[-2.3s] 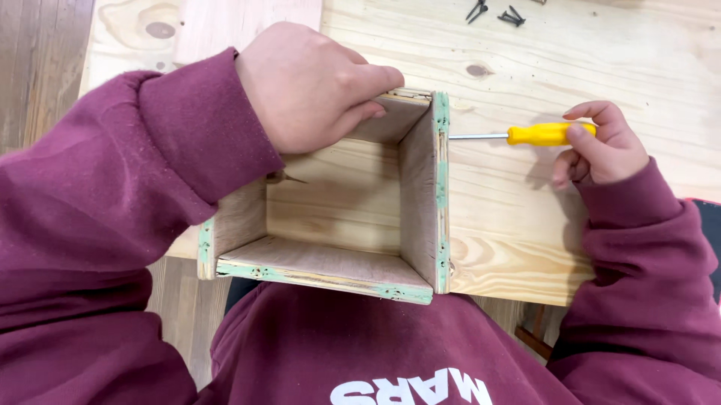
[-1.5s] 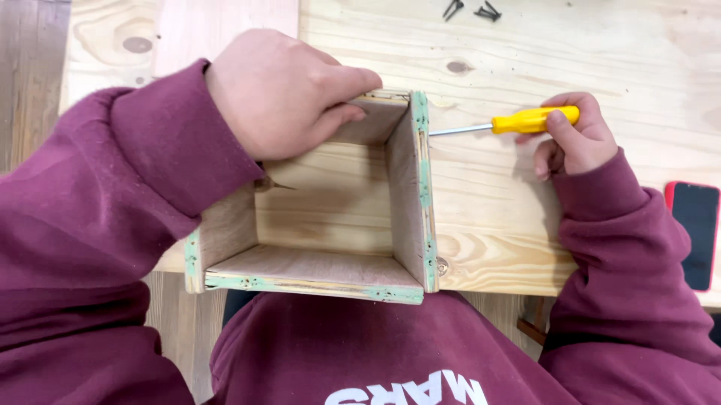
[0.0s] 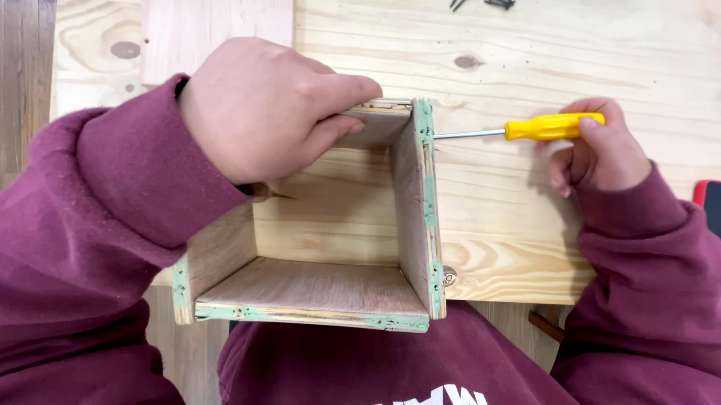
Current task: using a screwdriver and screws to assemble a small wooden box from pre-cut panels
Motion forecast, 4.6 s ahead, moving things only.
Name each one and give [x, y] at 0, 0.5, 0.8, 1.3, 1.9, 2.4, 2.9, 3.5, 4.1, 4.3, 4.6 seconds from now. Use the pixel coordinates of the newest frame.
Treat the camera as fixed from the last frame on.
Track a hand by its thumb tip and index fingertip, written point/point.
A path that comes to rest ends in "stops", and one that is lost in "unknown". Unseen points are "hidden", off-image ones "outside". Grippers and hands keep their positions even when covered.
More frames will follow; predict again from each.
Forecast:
plywood box frame with green-marked edges: [313, 214] [309, 206] [309, 206] [309, 213] [316, 211] [317, 213] [314, 192] [350, 73] [291, 194] [301, 204] [298, 195]
yellow-handled screwdriver: [523, 129] [518, 133] [515, 134] [526, 136] [527, 135] [527, 136] [542, 127] [636, 48] [508, 136] [502, 142] [500, 131]
dark screw: hidden [424, 135] [423, 136] hidden hidden hidden hidden hidden [425, 96] stops
left hand: [357, 121]/[358, 99] [352, 113]/[362, 91] [348, 116]/[361, 89] [351, 123]/[334, 99] [351, 126]/[332, 104] [349, 124]/[335, 100] [399, 95]/[385, 81] [426, 111]/[428, 83] [386, 219]/[368, 201] [384, 224]/[366, 203] [371, 219]/[348, 196]
right hand: [585, 111]/[573, 120] [582, 103]/[569, 128] [572, 118]/[570, 120] [575, 129]/[566, 123] [582, 126]/[574, 115] [575, 129]/[572, 114] [588, 124]/[595, 103] [692, 60]/[712, 38] [563, 139]/[562, 122] [555, 142]/[554, 126] [552, 136]/[551, 119]

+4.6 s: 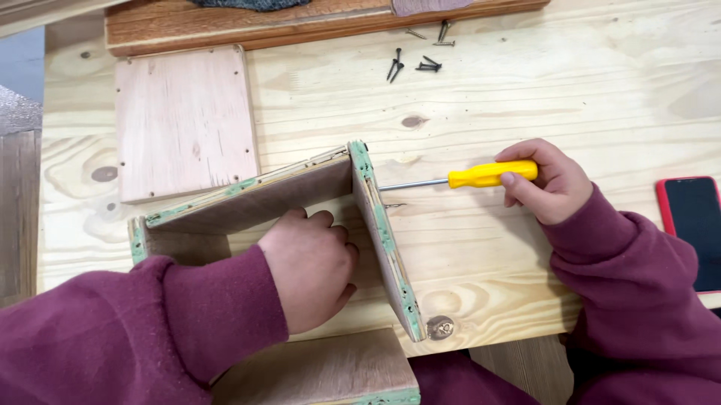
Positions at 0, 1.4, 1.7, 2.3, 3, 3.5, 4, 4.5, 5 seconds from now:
plywood box frame with green-marked edges: [282, 281] [278, 268] [275, 281] [277, 289] [268, 286] [308, 249] [291, 266] [282, 272] [260, 271]
yellow-handled screwdriver: [460, 179] [466, 161] [472, 163] [467, 169] [482, 177] [493, 182] stops
dark screw: [375, 177] [375, 177] [375, 177] hidden hidden hidden hidden [394, 120] [377, 176]
left hand: [356, 289]/[330, 271] [306, 229]/[347, 201] [319, 167]/[357, 143] [329, 169]/[359, 144] [314, 161]/[358, 147] [119, 267]/[53, 180] [164, 252]/[126, 180] [164, 254]/[143, 188] [150, 263]/[141, 192]
right hand: [507, 176]/[502, 161] [488, 177]/[479, 153] [499, 170]/[490, 145] [482, 177]/[484, 142] [399, 157]/[409, 167] [372, 139]/[370, 123] [397, 126]/[375, 129] [392, 135]/[392, 131] [390, 172]/[393, 176]

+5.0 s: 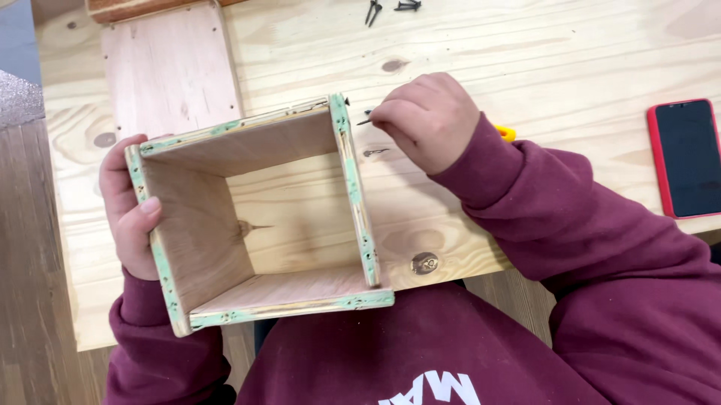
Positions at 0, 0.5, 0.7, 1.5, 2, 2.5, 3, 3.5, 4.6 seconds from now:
yellow-handled screwdriver: [505, 133] [505, 133] [505, 133] [469, 104] [464, 105] [466, 91] [466, 102] [471, 66] [473, 82]
right hand: [373, 113]/[376, 117] [357, 116]/[362, 117] [355, 121]/[358, 115] [473, 105]/[466, 88] [464, 105]/[458, 89] [471, 87]/[457, 67] [492, 100]/[485, 67] [520, 24]/[514, 11] [521, 47]/[514, 43]

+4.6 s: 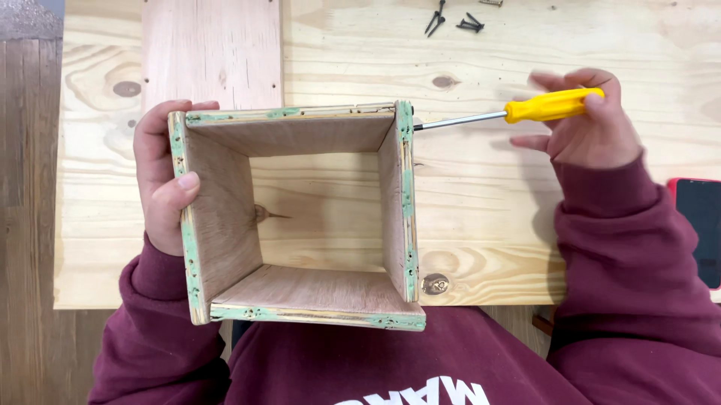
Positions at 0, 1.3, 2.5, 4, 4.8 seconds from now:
yellow-handled screwdriver: [516, 111] [512, 118] [491, 120] [488, 128] [511, 150]
dark screw: [416, 127] [414, 120] [399, 132] hidden hidden
left hand: [195, 177]/[183, 107] [192, 178]/[179, 108] [364, 136]/[327, 119] [364, 128]/[331, 119] [357, 122]/[348, 94]
right hand: [581, 91]/[573, 84] [580, 91]/[563, 105] [498, 135]/[500, 118] [487, 149]/[493, 128] [497, 163]/[520, 156]

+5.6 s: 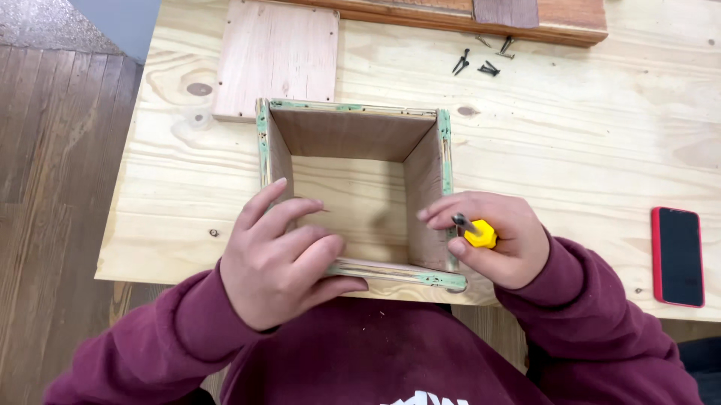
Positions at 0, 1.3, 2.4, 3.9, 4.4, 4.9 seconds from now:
plywood box frame with green-marked edges: [355, 194] [364, 169] [364, 169] [363, 169] [362, 172] [360, 166]
yellow-handled screwdriver: [475, 231] [482, 173] [479, 166] [479, 166] [545, 246] [535, 269]
left hand: [372, 290]/[331, 256] [265, 256]/[257, 195] [231, 254]/[229, 218] [460, 249]/[462, 250] [459, 257]/[463, 251] [457, 255]/[460, 249]
right hand: [451, 242]/[437, 229] [490, 182]/[494, 161] [503, 216]/[510, 206] [489, 196]/[514, 159] [561, 252]/[570, 233] [551, 279]/[556, 259]

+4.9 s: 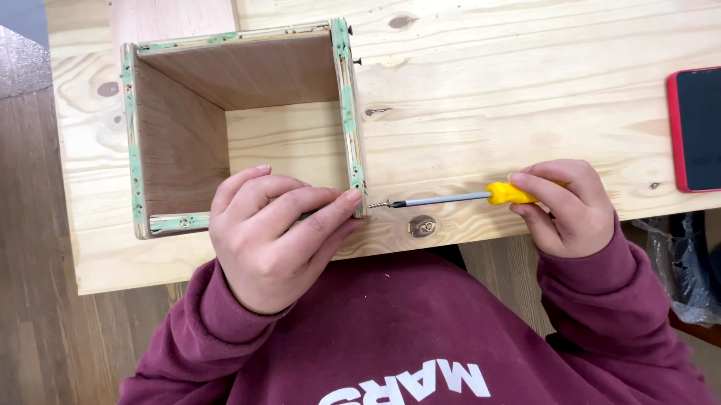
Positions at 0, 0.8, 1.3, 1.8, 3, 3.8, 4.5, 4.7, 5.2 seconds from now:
plywood box frame with green-marked edges: [243, 129] [242, 132] [241, 131] [236, 139] [227, 140] [250, 145] [243, 140] [248, 142] [252, 145]
yellow-handled screwdriver: [497, 194] [496, 196] [497, 192] [498, 195] [521, 140] [477, 77] [472, 67] [476, 59] [498, 61]
dark screw: [357, 62] [357, 62] [357, 62] [357, 62] hidden [372, 72] [378, 73] hidden hidden
dark screw: [380, 205] [375, 206] [373, 205] [361, 213] hidden hidden hidden hidden hidden
left hand: [356, 205]/[354, 198] [356, 209]/[354, 199] [354, 208]/[354, 198] [346, 212]/[348, 202] [344, 228]/[338, 215] [156, 143]/[104, 59] [152, 140]/[116, 57] [162, 142]/[117, 62] [125, 131]/[93, 61]
right hand: [519, 199]/[519, 176] [517, 201]/[517, 177] [519, 198]/[520, 174] [554, 200]/[553, 159] [569, 157]/[573, 137] [535, 62]/[530, 68] [528, 64]/[526, 47] [523, 34]/[524, 41] [547, 31]/[537, 47]

